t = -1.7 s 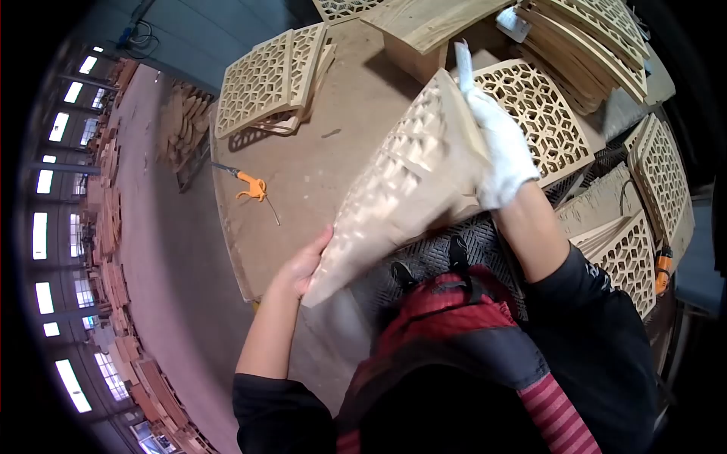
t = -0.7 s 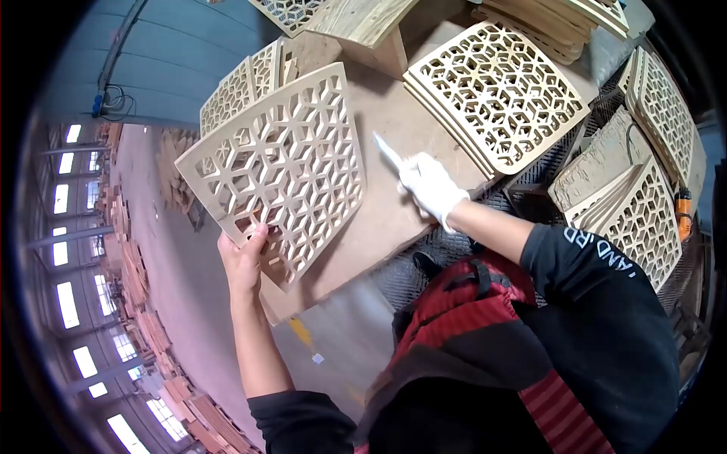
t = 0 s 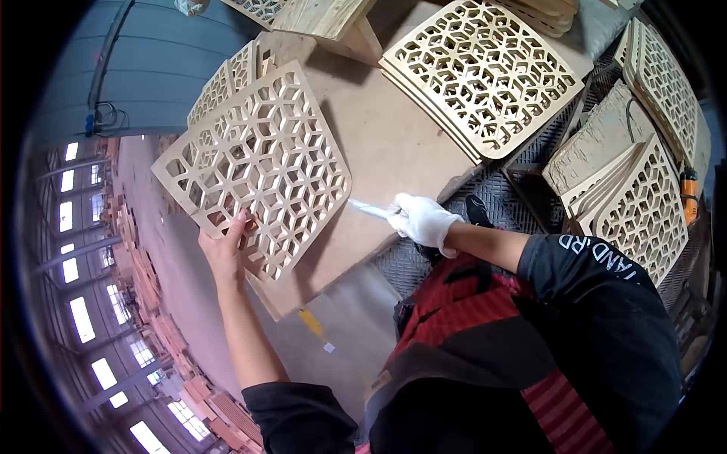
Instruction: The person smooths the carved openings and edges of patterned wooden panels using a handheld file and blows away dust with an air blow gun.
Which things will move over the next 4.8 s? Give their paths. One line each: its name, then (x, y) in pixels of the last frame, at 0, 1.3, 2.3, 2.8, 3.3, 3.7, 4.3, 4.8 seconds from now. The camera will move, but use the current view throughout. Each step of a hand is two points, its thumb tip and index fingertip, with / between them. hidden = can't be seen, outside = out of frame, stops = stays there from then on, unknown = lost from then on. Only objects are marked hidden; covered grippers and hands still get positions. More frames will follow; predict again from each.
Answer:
carved wooden lattice panel: (259, 173) (272, 157) (265, 155) (266, 152) (258, 159) (257, 159) (260, 155) (274, 149)
handheld file wrapped in sandpaper: (375, 211) (333, 192) (381, 206) (352, 192) (342, 207) (334, 208) (326, 199) (323, 216)
left hand: (240, 215)/(227, 199) (257, 188)/(244, 177) (249, 184)/(236, 174) (245, 175)/(232, 166) (240, 189)/(227, 179) (242, 190)/(231, 181) (252, 187)/(241, 180) (251, 162)/(234, 148)
right hand: (391, 220)/(393, 214) (344, 195)/(333, 190) (397, 209)/(399, 208) (376, 197)/(373, 194) (357, 208)/(364, 208) (353, 208)/(357, 209) (346, 199)/(326, 199) (334, 218)/(326, 216)

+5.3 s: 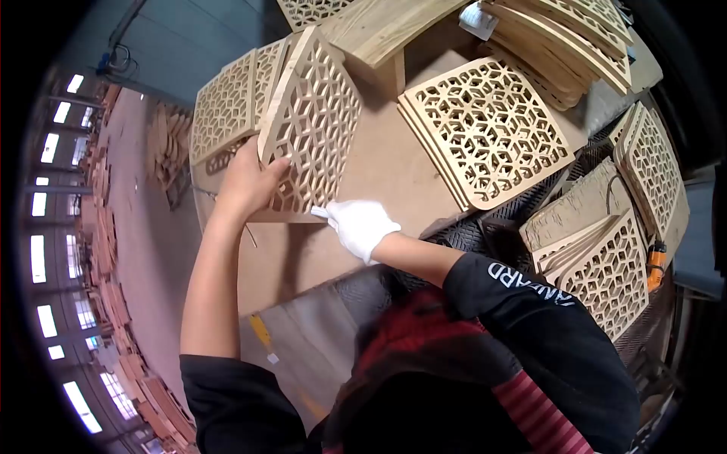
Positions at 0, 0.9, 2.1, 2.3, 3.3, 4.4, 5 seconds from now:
carved wooden lattice panel: (311, 131) (312, 129) (311, 126) (313, 128) (310, 120) (286, 176) (267, 203)
handheld file wrapped in sandpaper: (323, 212) (327, 211) (318, 202) (327, 207) (326, 205) (392, 186) (373, 163)
left hand: (283, 159)/(275, 141) (286, 157)/(281, 149) (281, 159)/(278, 149) (283, 155)/(280, 145) (284, 154)/(278, 144) (240, 205)/(244, 203) (215, 263)/(227, 245)
right hand: (334, 218)/(329, 215) (343, 226)/(336, 209) (327, 220)/(328, 217) (339, 222)/(341, 218) (341, 220)/(337, 210) (405, 205)/(402, 210) (388, 187)/(382, 198)

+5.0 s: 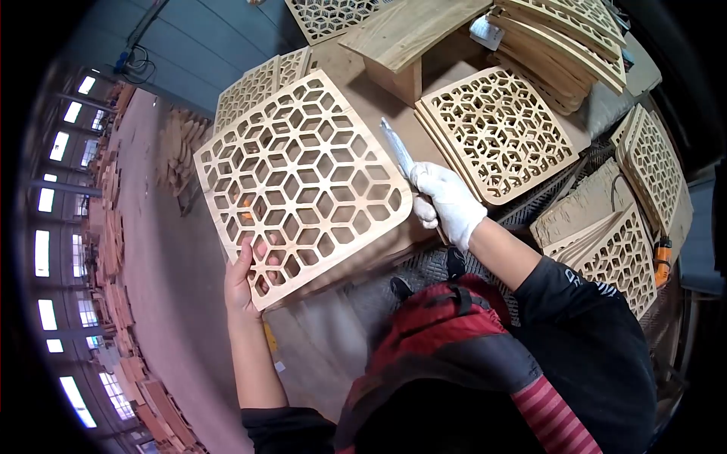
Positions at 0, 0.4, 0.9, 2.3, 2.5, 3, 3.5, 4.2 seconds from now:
left hand: (242, 242)/(253, 228) (240, 250)/(249, 234) (241, 253)/(251, 236) (247, 256)/(255, 245) (248, 256)/(255, 246) (247, 258)/(254, 247) (248, 259)/(255, 248) (252, 262)/(256, 251)

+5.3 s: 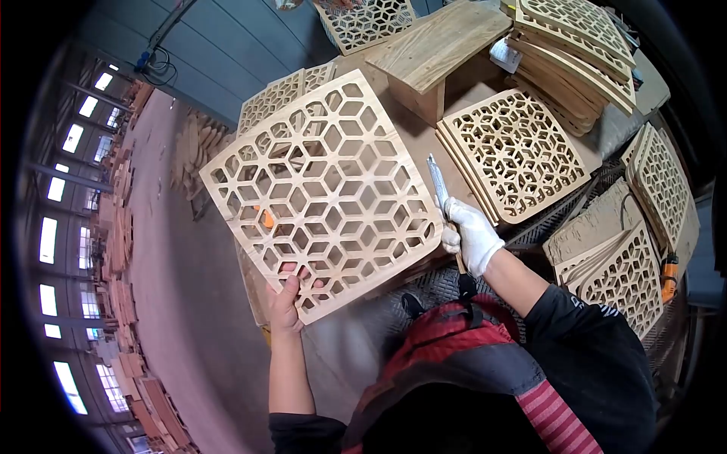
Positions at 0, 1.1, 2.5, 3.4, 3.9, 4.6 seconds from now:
carved wooden lattice panel: (324, 195) (340, 216) (347, 228) (328, 243) (322, 192) (332, 202)
handheld file wrapped in sandpaper: (440, 187) (443, 175) (443, 186) (386, 169) (366, 128) (379, 165)
left hand: (294, 275)/(292, 264) (281, 261)/(292, 248) (285, 274)/(300, 264) (240, 269)/(272, 271) (334, 156)/(316, 140) (337, 152)/(322, 141)
right hand: (445, 201)/(439, 203) (453, 186)/(439, 191) (455, 199)/(437, 204) (396, 184)/(390, 193) (375, 143)/(369, 149) (399, 178)/(398, 172)

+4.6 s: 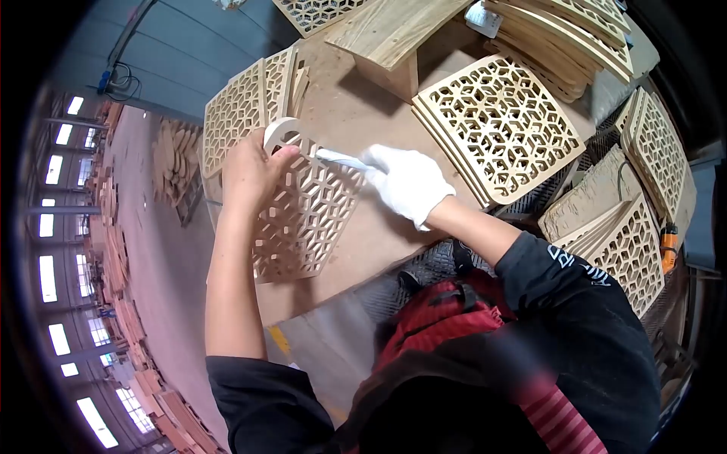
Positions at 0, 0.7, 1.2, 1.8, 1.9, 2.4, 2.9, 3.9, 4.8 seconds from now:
carved wooden lattice panel: (298, 210) (308, 218) (311, 219) (302, 214) (302, 215) (304, 217) (298, 218) (304, 217) (271, 226)
handheld file wrapped in sandpaper: (345, 160) (354, 166) (358, 168) (343, 164) (347, 162) (335, 163) (339, 167) (338, 163) (334, 160)
left hand: (294, 153)/(278, 142) (312, 159)/(287, 151) (318, 165)/(298, 152) (310, 164)/(291, 149) (309, 165)/(289, 152) (310, 167)/(290, 154) (308, 165)/(288, 151) (314, 166)/(297, 145) (304, 163)/(290, 154)
right hand: (370, 173)/(368, 165) (383, 179)/(386, 176) (373, 181)/(374, 178) (342, 171)/(361, 194) (345, 166)/(364, 178) (340, 162)/(347, 175) (341, 160)/(345, 186) (340, 156)/(341, 183) (335, 161)/(347, 160)

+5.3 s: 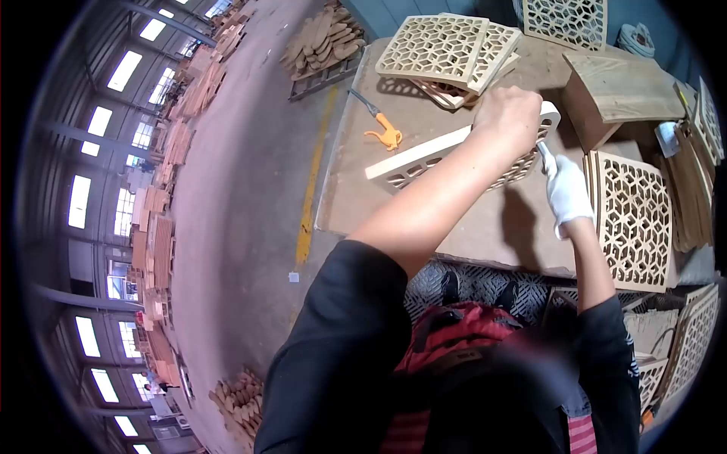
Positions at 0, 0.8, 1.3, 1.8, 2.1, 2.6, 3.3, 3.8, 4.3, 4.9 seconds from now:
carved wooden lattice panel: (460, 150) (502, 158) (505, 154) (501, 174) (512, 199) (508, 206) (506, 214) (515, 205) (523, 189) (531, 164)
handheld file wrapped in sandpaper: (546, 157) (543, 147) (541, 209) (580, 209) (588, 204) (597, 210) (597, 212) (607, 207) (618, 177) (620, 133)
left hand: (526, 122)/(523, 118) (538, 132)/(532, 110) (531, 123)/(523, 106) (495, 85)/(484, 84) (472, 93)/(462, 104) (424, 117)/(424, 128) (409, 155)/(413, 146) (405, 175)/(400, 142) (418, 172)/(410, 143) (434, 176)/(421, 149)
right hand: (545, 153)/(549, 171) (546, 150)/(538, 162) (546, 214)/(538, 234) (580, 220)/(567, 229) (590, 212)/(571, 219) (598, 221)/(577, 226) (598, 225)/(578, 229) (607, 217)/(589, 222) (616, 190)/(600, 190) (618, 140)/(600, 147)

